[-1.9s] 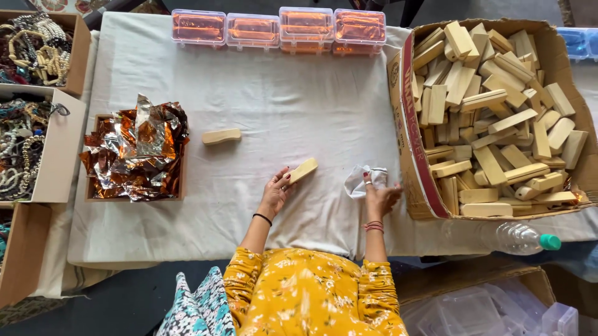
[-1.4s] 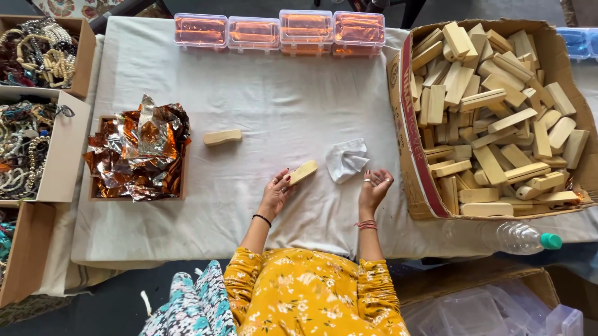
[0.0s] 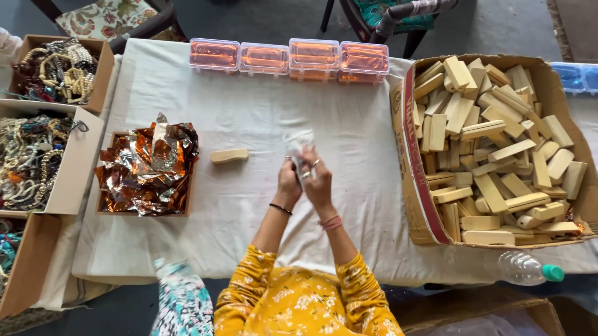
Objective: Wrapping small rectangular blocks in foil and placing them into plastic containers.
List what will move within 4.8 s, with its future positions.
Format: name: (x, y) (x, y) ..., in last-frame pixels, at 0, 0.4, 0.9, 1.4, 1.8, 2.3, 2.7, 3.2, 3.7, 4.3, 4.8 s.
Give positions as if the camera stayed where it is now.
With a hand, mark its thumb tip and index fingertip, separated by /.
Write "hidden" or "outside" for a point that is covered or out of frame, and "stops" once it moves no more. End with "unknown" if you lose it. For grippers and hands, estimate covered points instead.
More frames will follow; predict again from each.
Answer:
pale wooden block: hidden hidden (312, 151) (320, 152) (322, 167) (322, 171) (326, 171) (329, 168) (324, 174) (324, 164) (325, 155)
white wiping cloth: (300, 147) (303, 150) (321, 150) (319, 152) (314, 160) (319, 167) (325, 168) (329, 162) (327, 159) (325, 162) (322, 151)
left hand: (296, 154)/(302, 144) (296, 157)/(307, 149) (311, 158)/(303, 139) (314, 166)/(303, 164) (320, 179)/(319, 195) (315, 183)/(314, 203) (320, 181)/(325, 201) (320, 175)/(325, 197) (309, 176)/(322, 194) (314, 174)/(315, 186) (313, 171)/(318, 186)
right hand: (308, 163)/(301, 152) (309, 164)/(306, 149) (319, 159)/(317, 147) (325, 162)/(327, 150) (331, 163)/(324, 153) (331, 162)/(325, 160) (337, 157)/(329, 157) (340, 152)/(333, 154) (332, 154)/(326, 153) (336, 154)/(324, 157) (333, 149)/(326, 150)

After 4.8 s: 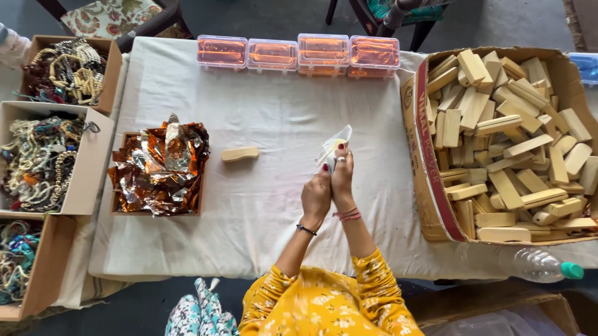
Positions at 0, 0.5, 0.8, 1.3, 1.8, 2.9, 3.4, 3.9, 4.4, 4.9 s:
pale wooden block: (336, 152) (310, 147) (321, 148) (310, 140) (314, 125) (329, 160) (333, 149) (331, 151) (314, 146) (319, 142)
white wiping cloth: (333, 148) (315, 167) (317, 152) (297, 154) (305, 144) (321, 139) (339, 132) (333, 128) (319, 139) (323, 129)
left hand: (324, 169)/(329, 183) (311, 163)/(314, 170) (320, 169)/(321, 173) (301, 164)/(310, 159) (311, 148)/(323, 141) (316, 155)/(329, 175) (316, 155)/(327, 174) (322, 157)/(323, 169) (309, 158)/(318, 168) (311, 157)/(319, 168)
right hand: (344, 146)/(337, 147) (324, 165)/(319, 150) (329, 158)/(327, 143) (307, 169)/(302, 148) (317, 159)/(314, 135) (334, 129)/(332, 117) (354, 134)/(336, 135) (344, 136)/(332, 130) (327, 143)/(324, 125) (326, 143)/(319, 139)

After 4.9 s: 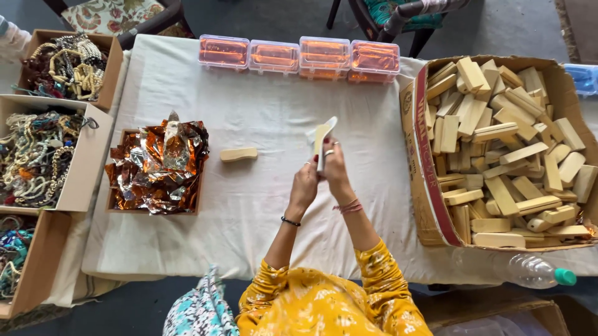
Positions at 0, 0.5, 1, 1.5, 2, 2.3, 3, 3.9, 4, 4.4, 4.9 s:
pale wooden block: (320, 145) (330, 155) (329, 165) (328, 165) (328, 171) (330, 164) (339, 170) (344, 153) (331, 153) (324, 166) (323, 169)
white wiping cloth: (323, 132) (331, 130) (337, 133) (337, 136) (332, 141) (339, 136) (351, 163) (327, 173) (316, 180) (347, 173) (327, 151)
left hand: (311, 159)/(319, 170) (317, 159)/(324, 178) (316, 161)/(324, 178) (317, 160)/(323, 183) (323, 164)/(320, 183) (318, 160)/(321, 179) (326, 166)/(327, 187) (320, 160)/(310, 166) (315, 158)/(301, 157) (315, 156)/(311, 152) (316, 157)/(324, 170)
right hand: (326, 145)/(319, 141) (340, 133)/(324, 139) (348, 133)/(329, 135) (344, 137)/(334, 133) (345, 141)/(338, 141) (350, 146)/(336, 142) (365, 141)/(349, 142) (336, 156)/(330, 153) (327, 160)/(321, 154) (332, 153)/(334, 156) (336, 136)/(334, 133)

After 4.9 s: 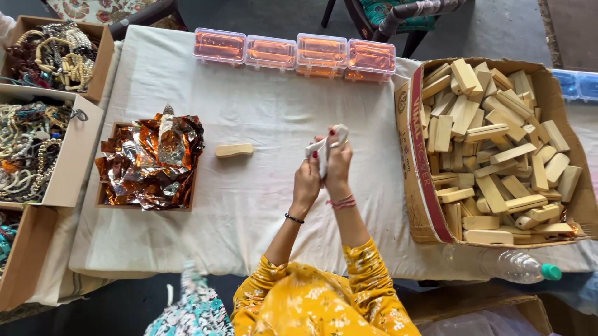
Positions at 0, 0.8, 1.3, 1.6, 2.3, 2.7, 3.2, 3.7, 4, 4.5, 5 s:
pale wooden block: (322, 166) (320, 171) (319, 150) (310, 158) (302, 159) (308, 172) (313, 174) (323, 157) (329, 147) (313, 154) (354, 168)
white wiping cloth: (325, 148) (329, 156) (308, 179) (323, 177) (309, 171) (311, 157) (322, 150) (328, 148) (325, 154) (314, 175) (364, 182)
left hand: (315, 154)/(321, 168) (310, 156)/(318, 170) (294, 151)/(285, 142) (305, 151)/(304, 141) (293, 156)/(302, 140) (301, 157)/(315, 148) (308, 160)/(315, 143) (316, 160)/(320, 148) (311, 159)/(316, 149) (298, 161)/(288, 148) (237, 165)/(226, 148)
right hand: (335, 134)/(332, 131) (343, 136)/(330, 130) (314, 161)/(308, 156) (322, 160)/(318, 169) (313, 172)/(308, 147) (313, 146)/(314, 126) (317, 151)/(334, 140) (336, 144)/(341, 127) (334, 152)/(335, 138) (318, 168)/(315, 164) (374, 176)/(373, 172)

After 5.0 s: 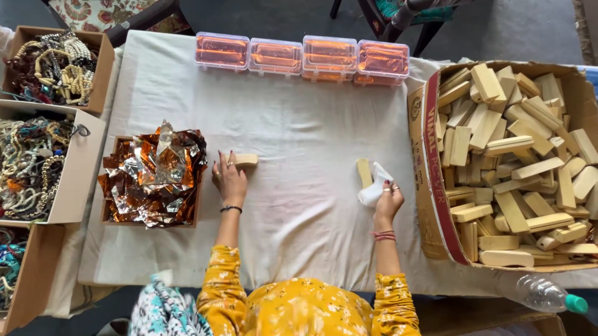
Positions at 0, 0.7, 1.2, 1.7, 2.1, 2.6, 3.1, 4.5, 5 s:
pale wooden block: (241, 161) hidden hidden hidden hidden (347, 188) (332, 160) (315, 192) (318, 183)
white wiping cloth: (375, 187) (326, 137) (326, 157) (334, 150) (336, 152) (357, 160) (323, 170) (328, 188) (332, 162)
left hand: (243, 170)/(231, 153) (315, 161)/(326, 158) (300, 161)/(315, 165) (314, 162)/(330, 158) (327, 168)/(336, 177) (333, 171)/(341, 192) (317, 173)/(303, 162) (302, 169)/(291, 154) (308, 176)/(295, 159)
right hand: (386, 181)/(384, 176) (321, 160)/(321, 136) (319, 170)/(315, 154) (331, 166)/(333, 141) (341, 151)/(344, 135) (378, 137)/(361, 146) (339, 159)/(321, 165) (326, 186)/(321, 181) (332, 163)/(328, 161)

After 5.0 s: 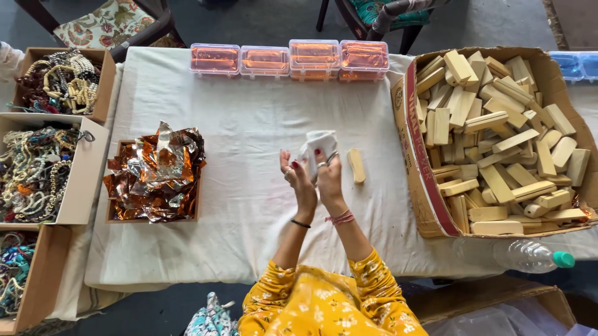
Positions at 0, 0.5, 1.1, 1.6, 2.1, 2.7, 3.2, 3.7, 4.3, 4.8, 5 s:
pale wooden block: (304, 160) (306, 151) (310, 137) (306, 162) (306, 153) (305, 143) hidden hidden (281, 166) (314, 195) (320, 187)
white wiping cloth: (319, 149) (326, 152) (307, 156) (326, 158) (306, 162) (295, 161) (339, 145) (307, 153) (304, 182) (314, 180) (318, 185)
left hand: (297, 162)/(285, 151) (296, 154)/(292, 148) (325, 169)/(284, 148) (291, 153)/(290, 139) (279, 156)/(309, 145) (291, 158)/(306, 146) (324, 167)/(319, 158) (305, 166)/(303, 164) (281, 159)/(288, 153) (306, 159)/(319, 158) (312, 168)/(328, 164)
right hand: (318, 150)/(315, 150) (322, 149)/(322, 150) (320, 151)/(309, 151) (324, 154)/(329, 161) (308, 177)/(301, 156) (300, 173)/(304, 147) (353, 136)/(348, 136) (320, 156)/(318, 152) (307, 193)/(311, 175) (323, 170)/(308, 185) (327, 168)/(310, 177)

